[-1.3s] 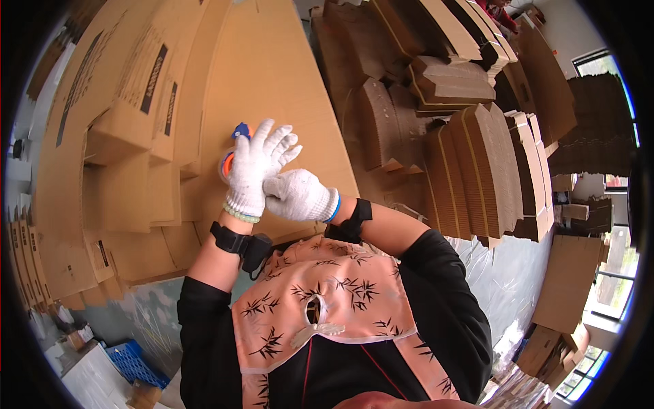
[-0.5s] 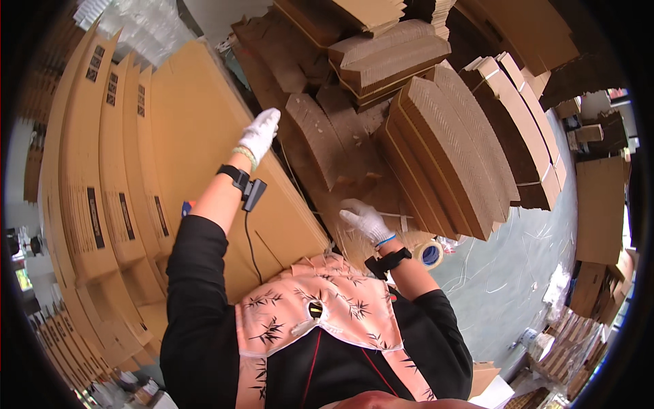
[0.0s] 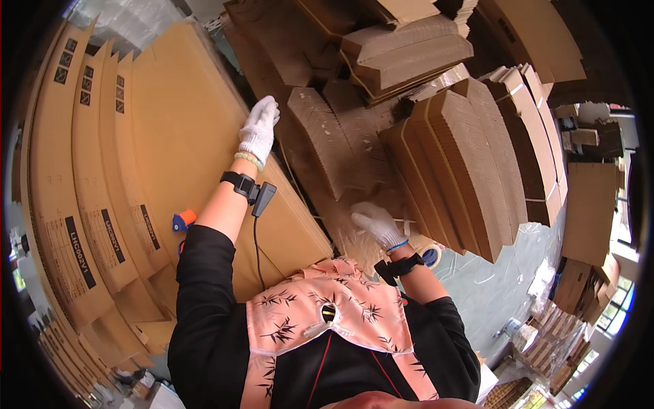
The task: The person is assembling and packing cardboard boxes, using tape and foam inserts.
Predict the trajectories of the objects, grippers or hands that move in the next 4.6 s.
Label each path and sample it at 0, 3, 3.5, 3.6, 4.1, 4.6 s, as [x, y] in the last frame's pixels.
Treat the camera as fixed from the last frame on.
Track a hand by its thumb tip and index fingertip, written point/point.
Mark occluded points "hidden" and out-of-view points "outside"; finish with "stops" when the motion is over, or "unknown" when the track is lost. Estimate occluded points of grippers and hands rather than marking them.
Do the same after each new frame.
left hand: [271, 102]/[273, 97] [418, 336]/[430, 327] [441, 351]/[441, 343] [444, 348]/[443, 337] [424, 329]/[419, 321] [425, 340]/[437, 330]
right hand: [354, 215]/[352, 211] [434, 380]/[435, 363] [427, 369]/[425, 358] [428, 357]/[426, 346] [429, 346]/[431, 332] [418, 356]/[441, 355]

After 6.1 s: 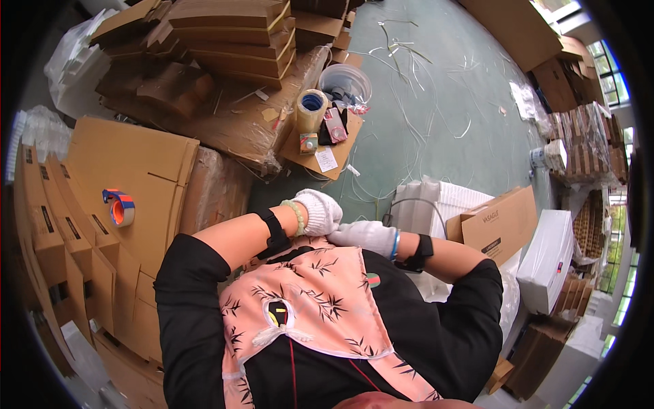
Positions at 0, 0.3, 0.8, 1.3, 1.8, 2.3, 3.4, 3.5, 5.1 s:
left hand: [338, 228]/[329, 226] [333, 224]/[324, 222] [336, 227]/[327, 227] [325, 228]/[314, 228] [325, 227]/[315, 227] [295, 213]/[289, 214] [316, 295]/[320, 298] [318, 296]/[325, 300] [375, 309]/[383, 310]
right hand: [342, 253]/[336, 239] [365, 243]/[357, 221] [350, 246]/[344, 234] [362, 250]/[360, 247] [346, 250]/[349, 241] [358, 237]/[358, 228] [275, 197]/[264, 194] [276, 196]/[264, 194] [296, 176]/[288, 172]

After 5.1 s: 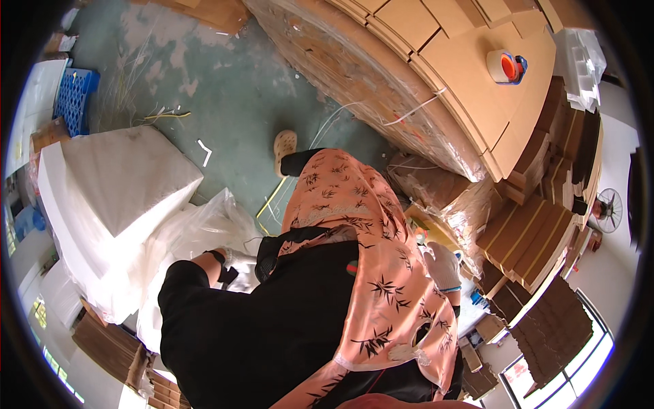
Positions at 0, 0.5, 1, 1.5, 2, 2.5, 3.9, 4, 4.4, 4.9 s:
left hand: [252, 266]/[244, 270] [235, 275]/[234, 280] [176, 198]/[179, 205] [30, 157]/[52, 160] unknown
right hand: [427, 253]/[430, 244] [406, 249]/[408, 242] [392, 234]/[394, 229] [303, 137]/[308, 103] [210, 192]/[194, 180] [308, 90]/[307, 96] [313, 159]/[306, 147] [316, 177]/[308, 163] [275, 148]/[269, 157] [310, 140]/[312, 150]

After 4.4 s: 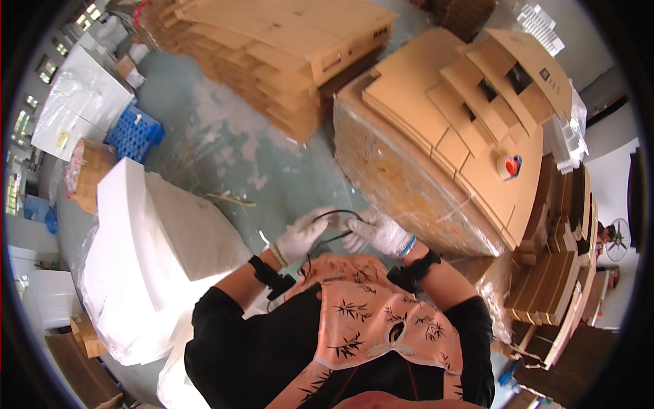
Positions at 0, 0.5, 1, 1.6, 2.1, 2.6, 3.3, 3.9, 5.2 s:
left hand: [322, 221]/[334, 212] [303, 248]/[310, 257] [266, 292]/[266, 297] [287, 256]/[285, 264] [324, 243]/[330, 252] [323, 253]/[331, 246] [265, 263]/[276, 258] [266, 283]/[276, 280] [280, 290]/[281, 287]
right hand: [348, 221]/[341, 228] [367, 221]/[366, 229] [385, 246]/[384, 238] [353, 227]/[343, 199] [327, 252]/[320, 245] [347, 251]/[348, 243] [439, 252]/[439, 249] [407, 246]/[406, 239] [323, 278]/[320, 274]

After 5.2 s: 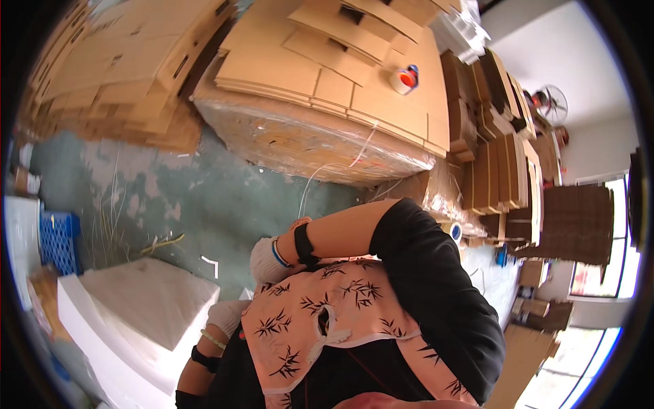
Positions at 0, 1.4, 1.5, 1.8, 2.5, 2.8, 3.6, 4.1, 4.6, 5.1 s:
stack of cardboard corner protectors: [459, 125] [459, 125] [459, 125] [459, 125] [459, 125] [459, 125] [459, 123] [459, 125] [458, 126] [482, 115]
left hand: [250, 310]/[250, 306] [310, 219]/[305, 215] [314, 217]/[307, 213] [312, 180]/[305, 179] [448, 46]/[448, 61] [493, 78]/[492, 87] [460, 105]/[447, 97] [458, 108]/[450, 104] [462, 113]/[450, 112] [479, 100]/[468, 99]
right hand: [277, 278]/[274, 275] [421, 211]/[420, 204] [421, 206]/[419, 199] [426, 184]/[423, 179] [453, 160]/[451, 160] [456, 169]/[452, 170] [450, 145]/[440, 157] [445, 152]/[432, 164] [450, 154]/[433, 160] [471, 151]/[462, 158]

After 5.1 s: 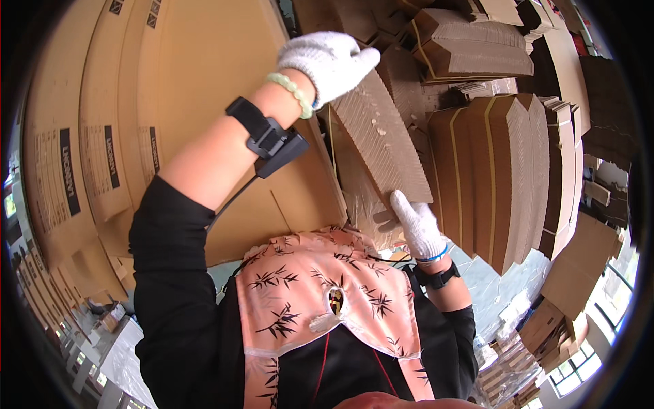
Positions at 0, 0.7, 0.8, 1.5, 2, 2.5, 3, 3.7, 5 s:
stack of cardboard corner protectors: [376, 138] [254, 212] [246, 205] [356, 226] stops
stack of cardboard corner protectors: [407, 87] [407, 87] [407, 87] [407, 87] [407, 87] [407, 87] [407, 87] [378, 126] [375, 145]
left hand: [372, 56]/[348, 62] [215, 107]/[208, 105] [210, 100]/[202, 98] [212, 205]/[209, 175] [329, 271]/[372, 238] [413, 140]/[405, 154] [373, 52]/[358, 53] [363, 73]/[364, 49] [369, 73]/[345, 69]
right hand: [392, 200]/[388, 198] [278, 241]/[296, 237] [269, 236]/[283, 232] [365, 195]/[364, 202] [380, 211]/[381, 209] [391, 224]/[394, 221] [389, 201]/[394, 202] [374, 197]/[379, 185] [391, 206]/[384, 219]

